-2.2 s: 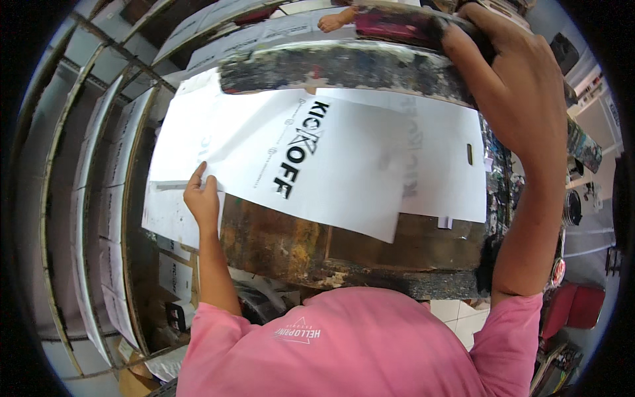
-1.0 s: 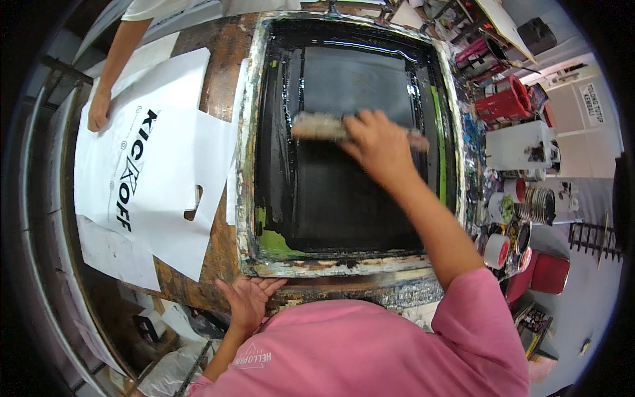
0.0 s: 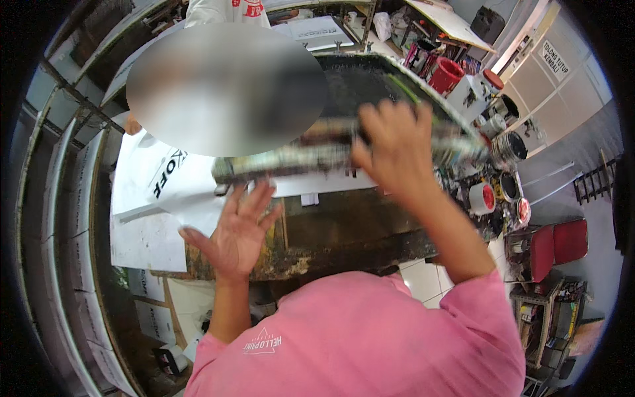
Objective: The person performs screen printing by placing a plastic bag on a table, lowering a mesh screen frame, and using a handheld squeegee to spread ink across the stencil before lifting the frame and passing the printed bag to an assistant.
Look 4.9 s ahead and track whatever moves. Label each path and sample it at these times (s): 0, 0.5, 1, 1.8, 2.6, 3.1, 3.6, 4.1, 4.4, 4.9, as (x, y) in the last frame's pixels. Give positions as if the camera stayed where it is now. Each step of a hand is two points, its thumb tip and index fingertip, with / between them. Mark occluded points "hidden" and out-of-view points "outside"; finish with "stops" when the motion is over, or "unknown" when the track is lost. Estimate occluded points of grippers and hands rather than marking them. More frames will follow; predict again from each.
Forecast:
paint-stained screen printing frame: (347, 114) (381, 55) (337, 59) (334, 64) (322, 119) (331, 135) (332, 137) (337, 134) (334, 116) (302, 46)
wooden squeegee: (367, 131) (348, 27) (348, 26) (351, 37) (364, 165) (333, 75) (345, 144) (358, 188) (351, 120) hidden
white KICKOFF plastic bag: (317, 183) (341, 139) (331, 145) (272, 150) (191, 153) (191, 153) (191, 153) (191, 153) (191, 153) hidden
white KICKOFF plastic bag: hidden hidden hidden (369, 149) (369, 149) (369, 149) (369, 149) (369, 149) (369, 149) (327, 133)
left hand: (180, 229)/(243, 182) (312, 207)/(276, 179) (312, 194)/(270, 177) (185, 175)/(173, 158) (224, 215)/(268, 195) (249, 234)/(281, 230) (242, 231)/(280, 228) (243, 224)/(278, 220) (202, 218)/(252, 174) (315, 202)/(279, 175)
right hand: (352, 144)/(366, 118) (342, 17)/(368, 32) (337, 30)/(357, 20) (340, 39)/(364, 33) (369, 169)/(358, 149) (323, 79)/(320, 71) (335, 154)/(338, 142) (343, 196)/(351, 180) (346, 134)/(358, 116) (334, 11)/(359, 23)

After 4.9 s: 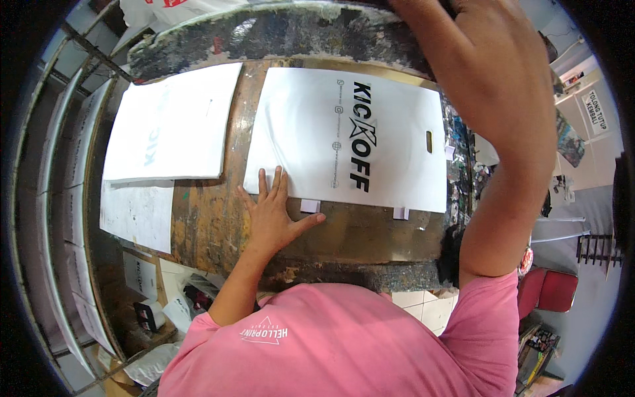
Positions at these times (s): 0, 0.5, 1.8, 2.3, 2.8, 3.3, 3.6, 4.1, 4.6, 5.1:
paint-stained screen printing frame: (337, 35) (313, 7) (351, 136) (350, 130) (346, 129) stops
wooden squeegee: hidden hidden (358, 155) (367, 55) (378, 53) (368, 52) (365, 51) (364, 54) (361, 45) (364, 54)
white KICKOFF plastic bag: (347, 137) (314, 135) (179, 149) (179, 149) (179, 149) (179, 149) (179, 149) hidden hidden hidden
left hand: (316, 210)/(282, 170) (214, 165)/(199, 139) (221, 237)/(267, 232) (219, 249)/(267, 235) (223, 247)/(265, 240) (221, 249)/(262, 242) (222, 250)/(257, 243) (224, 248)/(261, 242) stops
right hand: outside/(435, 22) outside (351, 170)/(350, 145) (360, 58)/(368, 55) (370, 56)/(380, 51) (360, 54)/(369, 48) (357, 54)/(367, 48) (354, 57)/(366, 51) (352, 46)/(363, 40) (355, 57)/(366, 52)

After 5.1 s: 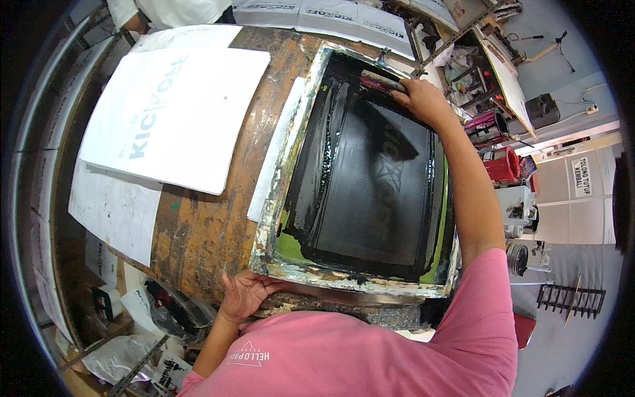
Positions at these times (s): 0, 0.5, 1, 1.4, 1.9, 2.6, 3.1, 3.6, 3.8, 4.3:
wooden squeegee: (401, 92) (401, 94) (400, 97) (399, 98) (398, 95) (368, 75) (361, 75) stops
right hand: (393, 93)/(402, 90) (392, 96)/(402, 92) (392, 98)/(401, 94) (391, 100)/(400, 97) (390, 98)/(398, 95) (361, 75)/(370, 68) (351, 76)/(363, 67) stops

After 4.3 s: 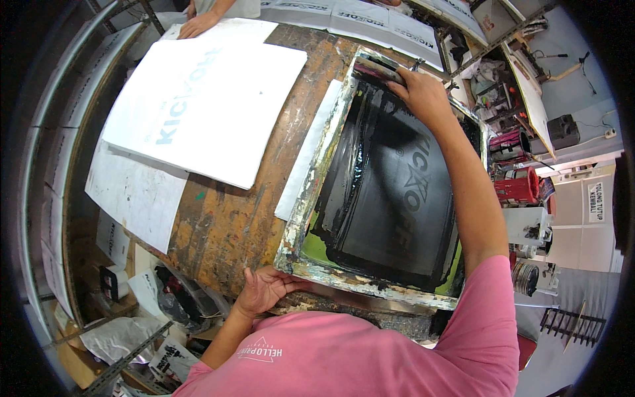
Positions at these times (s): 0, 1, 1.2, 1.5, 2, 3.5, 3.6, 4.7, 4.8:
wooden squeegee: (398, 82) (400, 84) (403, 84) (402, 79) (398, 78) (405, 101) (405, 101) (408, 98) (407, 96)

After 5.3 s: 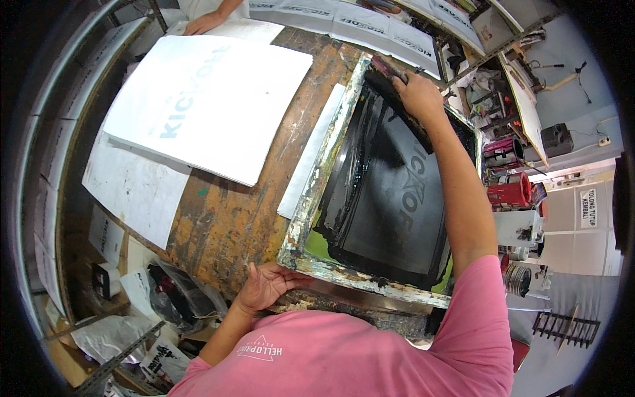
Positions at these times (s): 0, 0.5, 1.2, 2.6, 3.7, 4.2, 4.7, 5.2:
paint-stained screen printing frame: (385, 182) (384, 181) (388, 180) (386, 179) (387, 182) (403, 189) (428, 224) (502, 222)
wooden squeegee: (405, 94) (401, 90) (403, 81) (426, 97) (417, 116) (394, 252) (411, 276) (529, 192)
left hand: (243, 262)/(294, 271) (245, 262)/(294, 269) (243, 261)/(294, 270) (240, 259)/(293, 269) (216, 265)/(275, 260) (225, 253)/(284, 258) (211, 258)/(295, 259) (342, 255)/(321, 200)
right hand: (393, 78)/(407, 83) (389, 80)/(403, 84) (395, 71)/(407, 74) (430, 71)/(430, 78) (402, 110)/(412, 105) (376, 255)/(390, 244) (392, 279)/(413, 271) (542, 197)/(540, 194)

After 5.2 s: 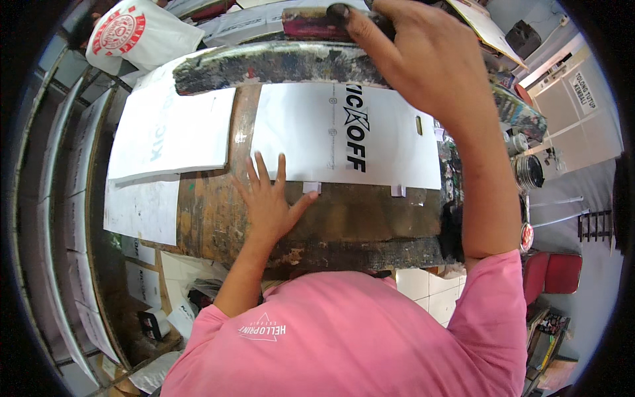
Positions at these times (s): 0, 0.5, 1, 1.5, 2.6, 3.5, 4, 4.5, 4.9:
paint-stained screen printing frame: (357, 62) (306, 10) (301, 18) (388, 31) (352, 122) (365, 115) (378, 37) outside (317, 10)
wooden squeegee: (357, 25) outside outside (360, 0) (358, 134) (378, 165) (377, 4) outside outside
white KICKOFF plastic bag: (345, 134) (328, 106) (271, 125) (172, 136) (177, 124) stops
white KICKOFF plastic bag: hidden hidden (357, 112) (357, 112) hidden hidden (355, 122) (356, 97) (268, 141)
left hand: (314, 192)/(276, 152) (318, 161)/(288, 135) (188, 149)/(175, 137) (132, 139)/(117, 127) (231, 221)/(280, 223) (192, 216)/(261, 184) (320, 199)/(286, 164) (293, 128)/(278, 115) (177, 162)/(168, 148)
right hand: (351, 15)/(391, 24) outside outside outside/(394, 1) (348, 149)/(347, 128) (364, 168)/(377, 148) outside/(420, 21) outside outside

